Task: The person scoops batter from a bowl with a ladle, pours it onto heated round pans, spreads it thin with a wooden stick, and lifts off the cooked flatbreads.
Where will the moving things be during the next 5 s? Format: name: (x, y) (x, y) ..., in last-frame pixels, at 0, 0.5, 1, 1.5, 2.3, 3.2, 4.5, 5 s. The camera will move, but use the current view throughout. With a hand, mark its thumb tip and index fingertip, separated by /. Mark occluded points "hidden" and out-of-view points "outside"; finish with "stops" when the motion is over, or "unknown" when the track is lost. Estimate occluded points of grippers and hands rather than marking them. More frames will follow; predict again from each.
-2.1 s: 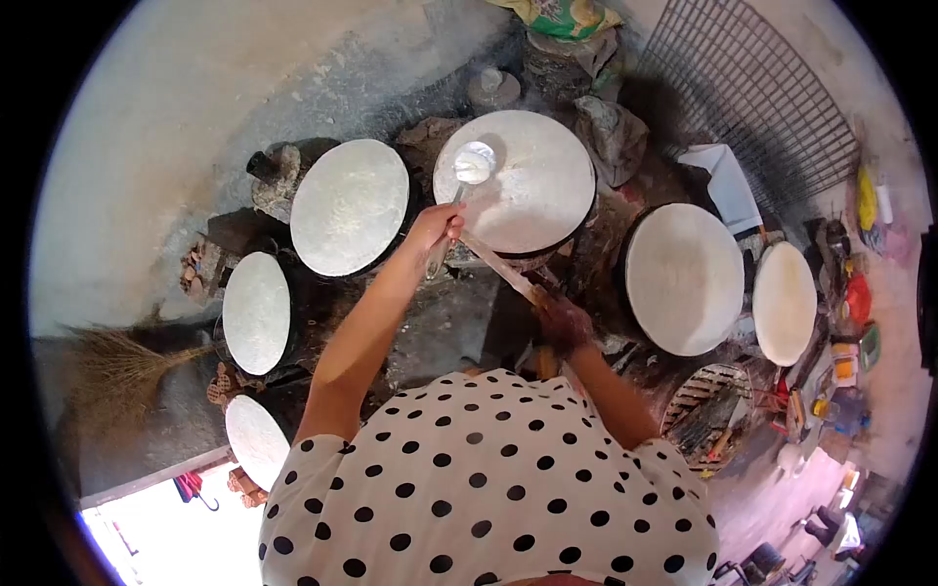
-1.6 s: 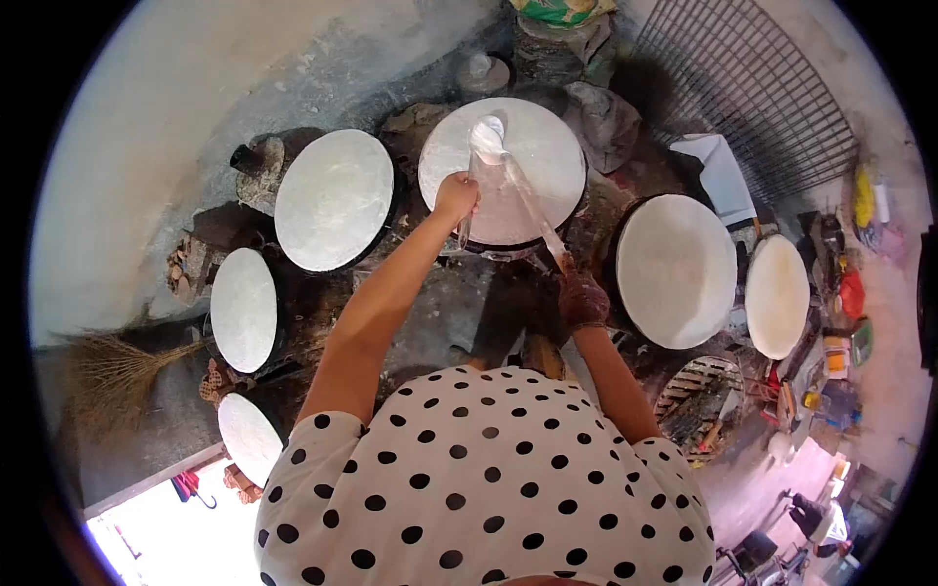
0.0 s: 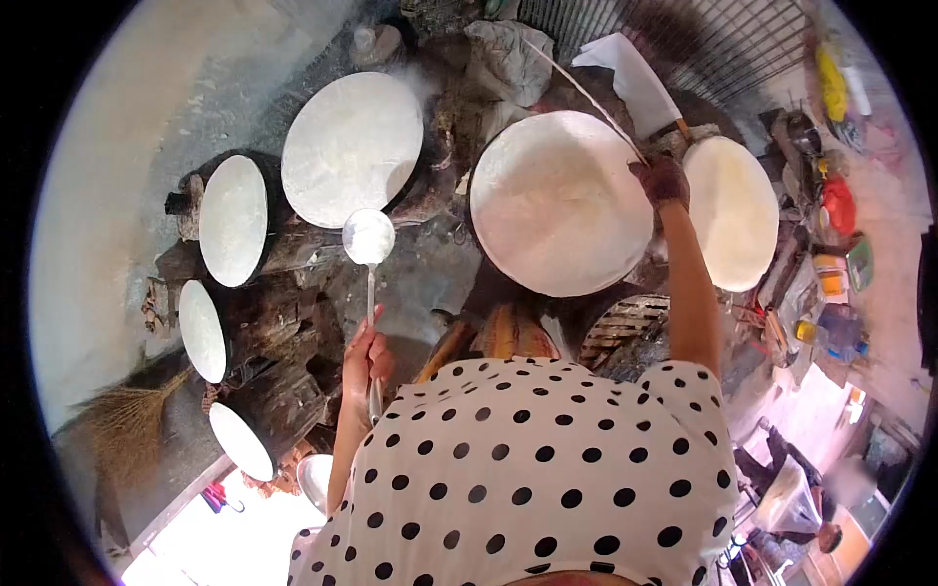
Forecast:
metal ladle: (371, 278) (405, 261) (440, 271) (372, 363) (365, 514) (338, 533) (316, 426) (559, 285)
long wooden spreading stick: (594, 105) (875, 183) (708, 216) (631, 285) (340, 488) (342, 519) (391, 394) (643, 346)
thin round flatbread: (561, 204) (774, 188) (728, 215) stops
left hand: (367, 327)/(378, 309) (397, 306)/(412, 288) (428, 318)/(440, 301) (374, 404)/(383, 387) (380, 519)/(377, 512) (342, 536)/(340, 528) (323, 441)/(329, 425) (531, 320)/(543, 301)
right hand: (635, 165)/(655, 164) (858, 203)/(863, 193) (724, 268)/(729, 267) (610, 345)/(619, 335) (346, 476)/(337, 476) (348, 516)/(339, 513) (451, 427)/(447, 411) (625, 412)/(642, 395)

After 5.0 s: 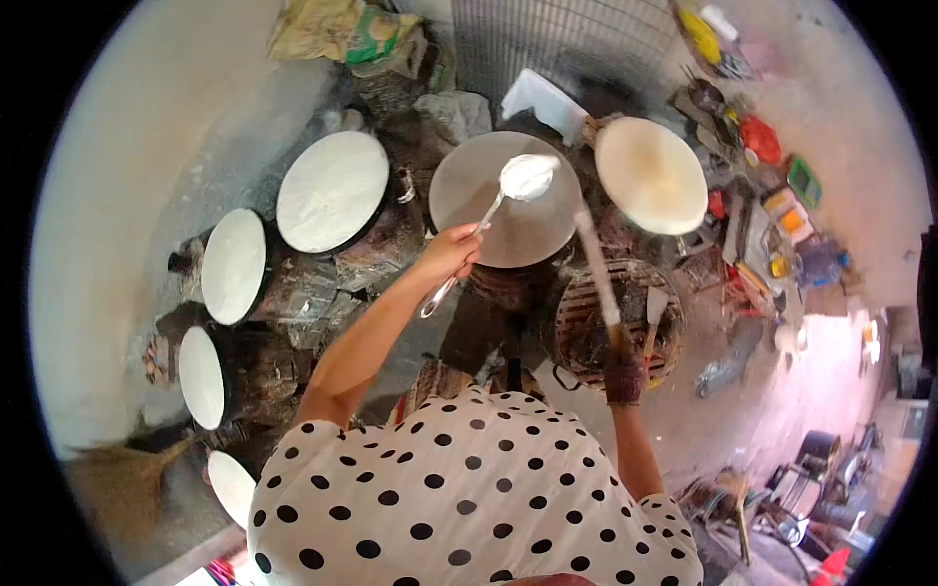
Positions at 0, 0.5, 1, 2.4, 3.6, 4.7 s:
metal ladle: (495, 208) (533, 176) (448, 105) (389, 207) (378, 232) (365, 297)
long wooden spreading stick: (601, 278) (569, 231) (553, 217) (513, 190) (503, 194) (522, 212)
left hand: (480, 238)/(489, 230) (525, 193)/(532, 191) (427, 160)/(429, 141) (377, 236)/(390, 230) (370, 259)/(380, 252) (366, 326)/(374, 316)
right hand: (610, 349)/(620, 326) (574, 287)/(584, 270) (533, 255)/(545, 253) (527, 239)/(535, 223) (542, 221)/(544, 212) (567, 219)/(556, 208)

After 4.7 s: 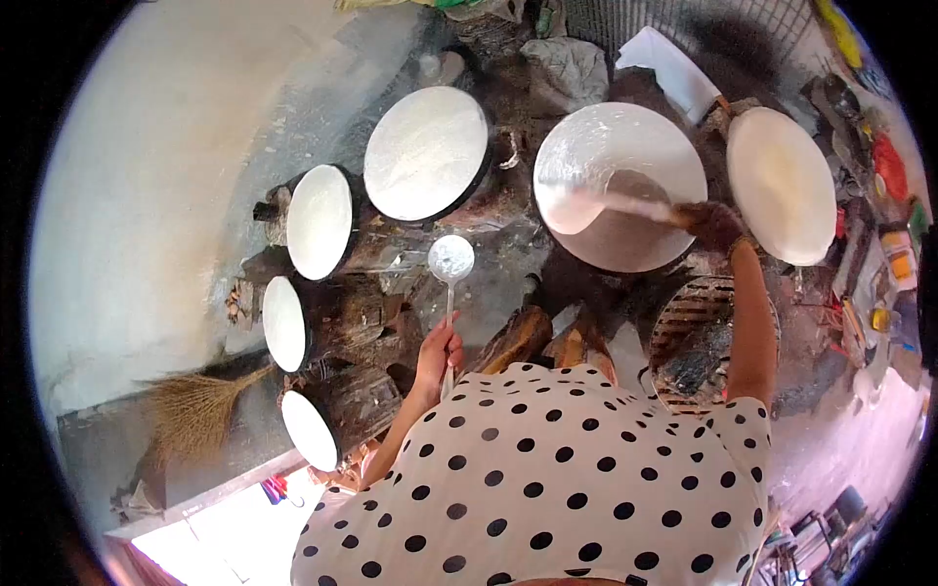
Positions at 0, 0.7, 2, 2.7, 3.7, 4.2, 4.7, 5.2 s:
metal ladle: (450, 293) (425, 310) (416, 310) (484, 315) (475, 310) (496, 297) (568, 224) (521, 251)
long wooden spreading stick: (638, 208) (564, 202) (638, 261) (623, 252) (655, 247) (660, 224) (617, 247) (612, 241)
left hand: (448, 326)/(458, 314) (419, 340)/(432, 328) (409, 338)/(421, 327) (475, 350)/(488, 337) (464, 346)/(477, 331) (481, 323)/(496, 314) (569, 245)/(571, 254) (507, 280)/(524, 273)
right hand: (687, 228)/(677, 211) (559, 270)/(568, 262) (625, 310)/(631, 314) (645, 310)/(649, 314) (650, 295)/(659, 277) (656, 277)/(662, 259) (610, 303)/(620, 288) (620, 286)/(625, 264)

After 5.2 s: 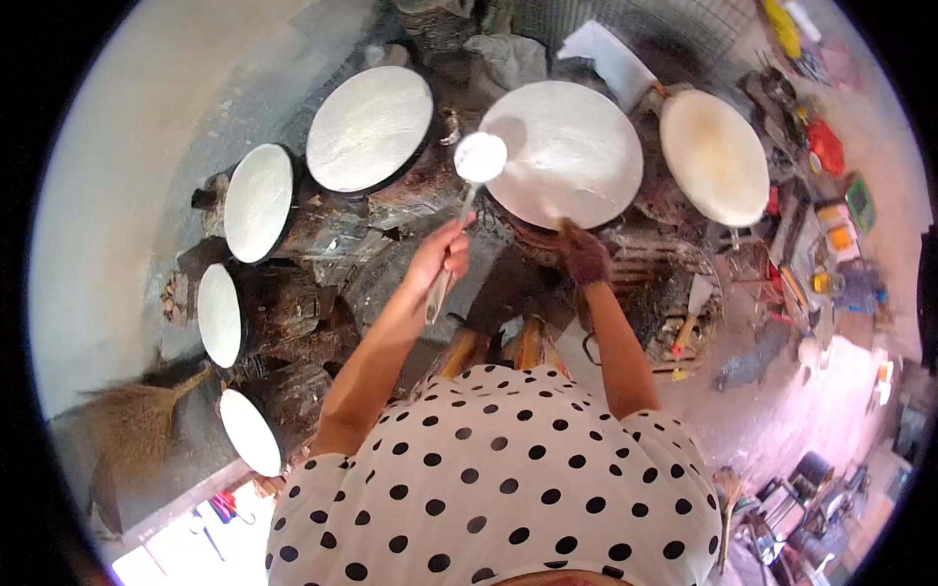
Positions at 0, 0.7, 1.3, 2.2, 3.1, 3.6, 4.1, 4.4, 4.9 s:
metal ladle: (469, 196) (303, 378) (253, 450) (302, 484) (278, 398) (371, 263) (459, 226) (429, 233) (410, 217)
long wooden spreading stick: (554, 198) (416, 152) (241, 348) (265, 490) outside (780, 225) (746, 194) (721, 148) (602, 144)
thin round flatbread: (251, 432) (251, 432) (251, 432) (246, 436) (309, 90) (741, 123) (713, 149) stops
left hand: (455, 225)/(472, 219) (309, 390)/(311, 377) (265, 457)/(266, 448) (301, 479)/(305, 473) (292, 425)/(295, 410) (361, 305)/(374, 291) (440, 268)/(455, 257) (415, 278)/(430, 265) (399, 270)/(408, 252)
right hand: (563, 240)/(566, 220) (447, 192)/(459, 171) (265, 347)/(275, 335) (255, 461)/(247, 467) (312, 74)/(337, 37) (746, 178)/(748, 186) (710, 190)/(717, 201) (668, 175)/(683, 173) (579, 217)/(582, 203)

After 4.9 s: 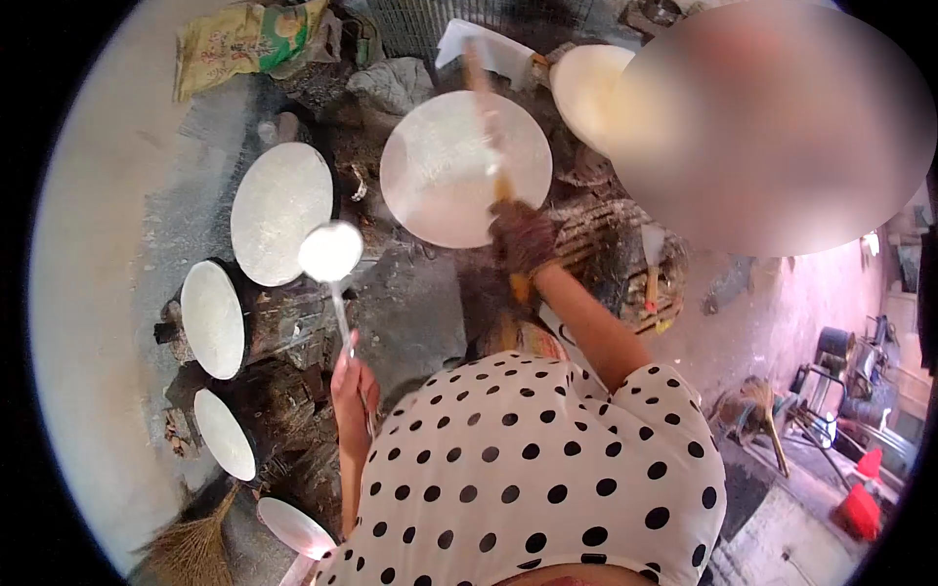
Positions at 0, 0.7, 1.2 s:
metal ladle: (340, 302) (384, 287) (311, 411)
long wooden spreading stick: (495, 146) (365, 337) (312, 448)
left hand: (349, 355)/(353, 333) (390, 326)/(396, 308) (331, 434)/(332, 415)
right hand: (500, 228)/(498, 213) (606, 281)/(621, 277) (407, 301)/(410, 285)

